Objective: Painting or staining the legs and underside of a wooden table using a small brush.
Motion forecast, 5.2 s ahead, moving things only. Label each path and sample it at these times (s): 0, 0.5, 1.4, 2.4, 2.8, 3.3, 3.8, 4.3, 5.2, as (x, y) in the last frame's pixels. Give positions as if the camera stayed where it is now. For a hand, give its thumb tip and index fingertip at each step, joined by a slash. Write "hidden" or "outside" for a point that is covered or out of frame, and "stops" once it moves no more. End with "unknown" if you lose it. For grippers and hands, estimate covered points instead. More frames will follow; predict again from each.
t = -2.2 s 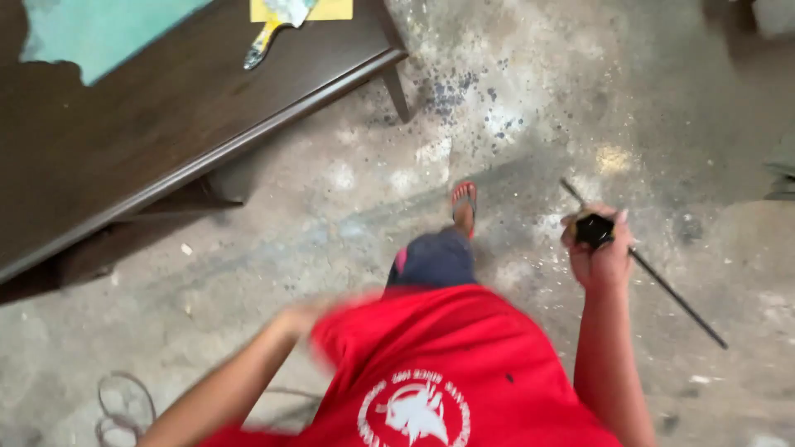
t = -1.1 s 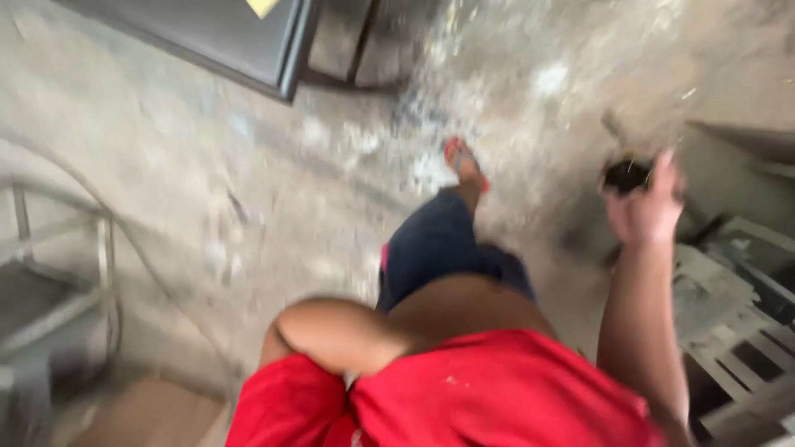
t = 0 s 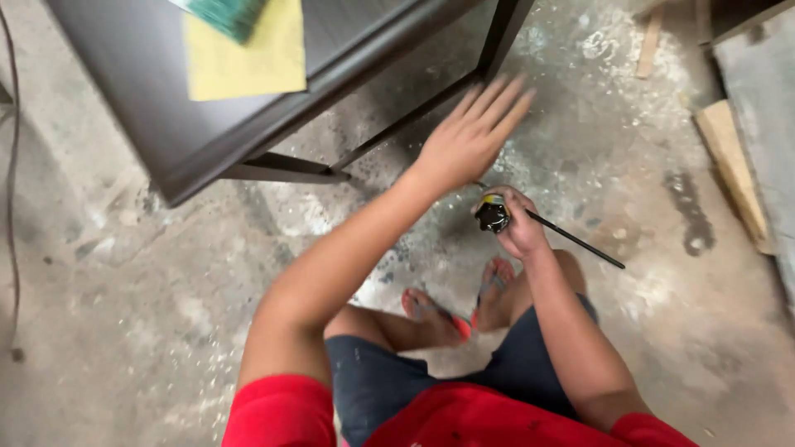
small yellow-labelled container of dark stain: (493, 214) (467, 205) (417, 211) (382, 233) (369, 251) (385, 252) (397, 256) stops
long thin black paintbrush: (549, 225) (512, 204) (465, 202) (479, 100) (442, 121) (402, 160) (366, 195) (353, 203) (390, 181)
left hand: (481, 134)/(528, 96) (401, 59)/(431, 20) (366, 254)/(343, 236) (394, 237)/(375, 219) (383, 256)/(363, 239) (398, 255)/(379, 236) (408, 261)/(391, 241) (409, 261)/(392, 244) (413, 264)/(399, 242)
right hand: (506, 190)/(485, 193) (470, 183)/(457, 186) (417, 194)/(406, 200) (479, 117)/(475, 83) (441, 124)/(433, 95) (380, 194)/(363, 182) (354, 205)/(351, 198) (343, 209)/(336, 211) (387, 198)/(382, 195)

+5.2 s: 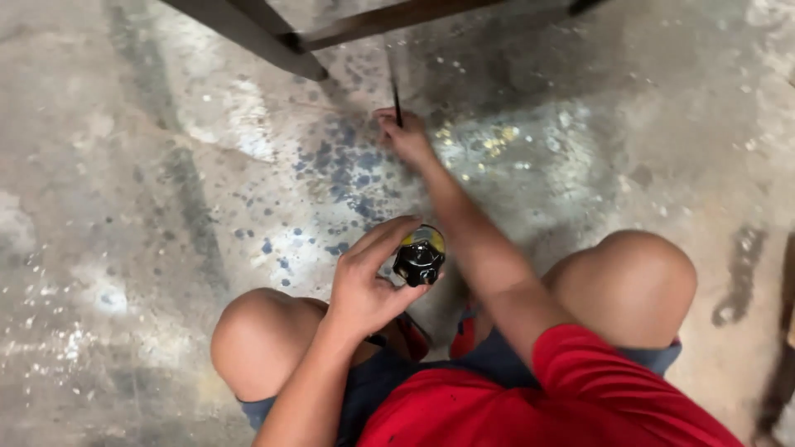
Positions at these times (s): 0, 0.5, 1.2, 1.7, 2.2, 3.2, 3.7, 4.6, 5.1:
small yellow-labelled container of dark stain: (420, 256) (427, 258) (406, 187) (381, 105) (355, 138) (377, 140) (374, 146) (368, 145) (374, 147)
long thin black paintbrush: (395, 93) (623, 22) (640, 64) outside (634, 208) (589, 194) (606, 146) (603, 110) (606, 60)
left hand: (437, 275)/(422, 220) (441, 273)/(430, 225) (421, 208)/(400, 149) (397, 139)/(368, 72) (372, 156)/(329, 102) (375, 160)/(353, 106) (382, 167)/(352, 112) (378, 167)/(349, 112) (385, 169)/(356, 113)
right hand: (381, 120)/(375, 112) (614, 31)/outside (601, 57)/(607, 86) (586, 173)/(597, 154) (429, 175)/(438, 182) (417, 167)/(429, 174) (474, 143)/(475, 140) (516, 108)/(516, 105) (493, 67)/(507, 89)

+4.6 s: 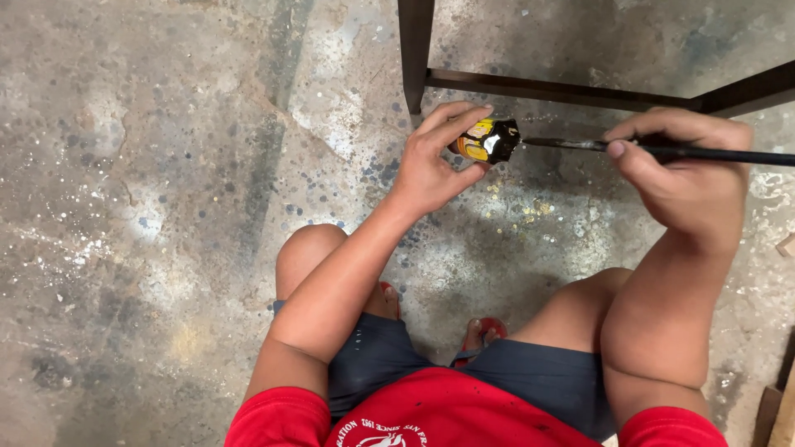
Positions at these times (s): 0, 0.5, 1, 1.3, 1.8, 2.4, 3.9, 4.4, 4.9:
small yellow-labelled container of dark stain: (487, 140) (489, 144) (482, 139) (485, 135) (506, 151) stops
long thin black paintbrush: (671, 151) (680, 122) (678, 117) (711, 106) outside outside outside stops
left hand: (483, 161)/(489, 111) (487, 164)/(491, 115) (481, 159)/(484, 110) (492, 157)/(486, 106) (503, 172)/(508, 122) stops
right hand: (612, 137)/(612, 136) (605, 108)/(607, 126) (637, 93)/(633, 114) (661, 93)/(673, 66) outside outside outside outside outside

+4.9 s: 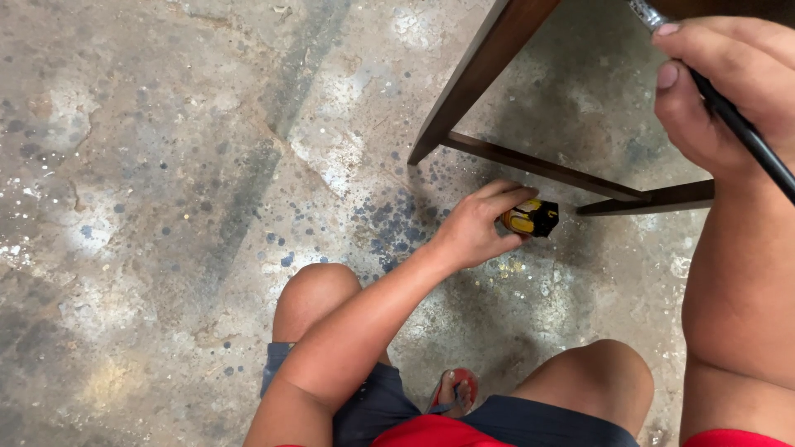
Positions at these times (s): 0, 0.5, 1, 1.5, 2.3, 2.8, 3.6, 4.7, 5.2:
small yellow-labelled container of dark stain: (529, 217) (531, 217) (531, 219) (533, 220) (532, 218) (540, 214) (560, 209) (483, 195) (456, 196)
long thin black paintbrush: (717, 102) (751, 110) (767, 130) (764, 130) (771, 145) (780, 210) outside (680, 247) (715, 230)
left hand: (520, 233)/(537, 191) (519, 233)/(538, 191) (520, 236)/(536, 194) (522, 237)/(539, 195) (520, 236)/(538, 194) (530, 233)/(544, 188) (560, 234)/(577, 179) (466, 219)/(489, 164) (444, 219)/(461, 167)
right hand: (671, 60)/(662, 39) (726, 89)/(712, 66) (716, 85)/(700, 73) (711, 84)/(697, 69) (721, 77)/(698, 70) (749, 180)/(723, 166) outside (628, 232)/(626, 224) (662, 197)/(658, 177)

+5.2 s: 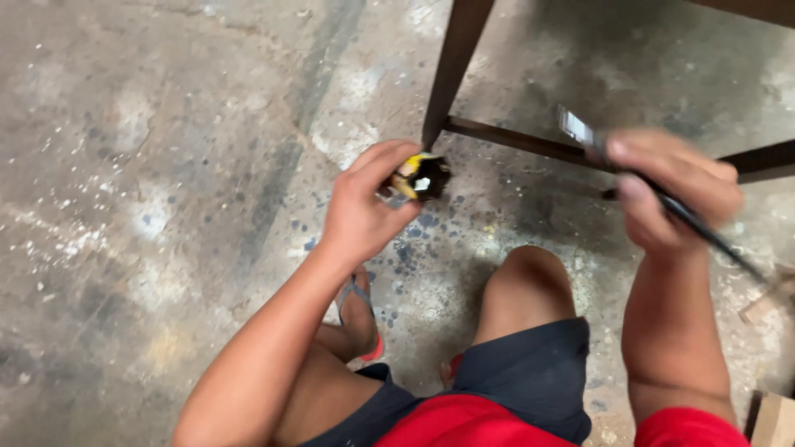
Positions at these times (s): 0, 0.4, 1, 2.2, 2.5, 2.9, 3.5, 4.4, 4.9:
small yellow-labelled container of dark stain: (421, 178) (407, 182) (398, 186) (395, 189) stops
long thin black paintbrush: (668, 202) (658, 143) (648, 144) (641, 142) (639, 142) (638, 144) (638, 143) (611, 138) (601, 137)
left hand: (413, 200)/(422, 151) (408, 202)/(408, 156) (398, 207)/(397, 161) (395, 208)/(393, 164) (395, 210)/(394, 165) (395, 211)/(394, 166) (398, 210)/(396, 166) (395, 212)/(395, 163) (391, 214)/(392, 165)
right hand: (615, 171)/(613, 151) (603, 68)/(607, 60) (599, 45)/(596, 33) (599, 40)/(595, 31) (597, 39)/(595, 29) (595, 39)/(594, 28) (595, 41)/(594, 31) (570, 43)/(564, 35) (557, 36)/(556, 27)

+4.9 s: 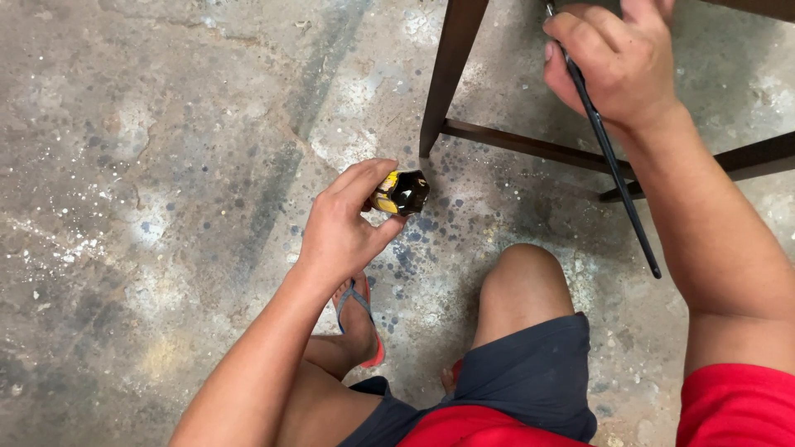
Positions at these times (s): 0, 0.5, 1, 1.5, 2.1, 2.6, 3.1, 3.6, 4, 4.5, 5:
small yellow-labelled container of dark stain: (401, 192) (403, 192) (402, 194) (402, 193) (402, 194) (405, 193) (413, 193) (411, 194) (391, 178) (372, 174) (385, 175)
long thin black paintbrush: (601, 134) (610, 135) (605, 136) (604, 135) (601, 134) (601, 134) (608, 140) outside outside outside outside
left hand: (395, 214)/(395, 164) (397, 213)/(396, 163) (398, 214)/(399, 166) (397, 214)/(398, 166) (395, 216)/(397, 166) (402, 214)/(403, 165) (412, 214)/(410, 165) (414, 213)/(411, 170) (396, 203)/(390, 155) (380, 198)/(372, 152) (394, 198)/(383, 151)
right hand: (556, 37)/(554, 28) (562, 38)/(560, 28) (557, 38)/(556, 28) (562, 35)/(559, 27) (559, 34)/(558, 25) (558, 34)/(557, 24) (563, 47)/(564, 37) outside outside outside outside

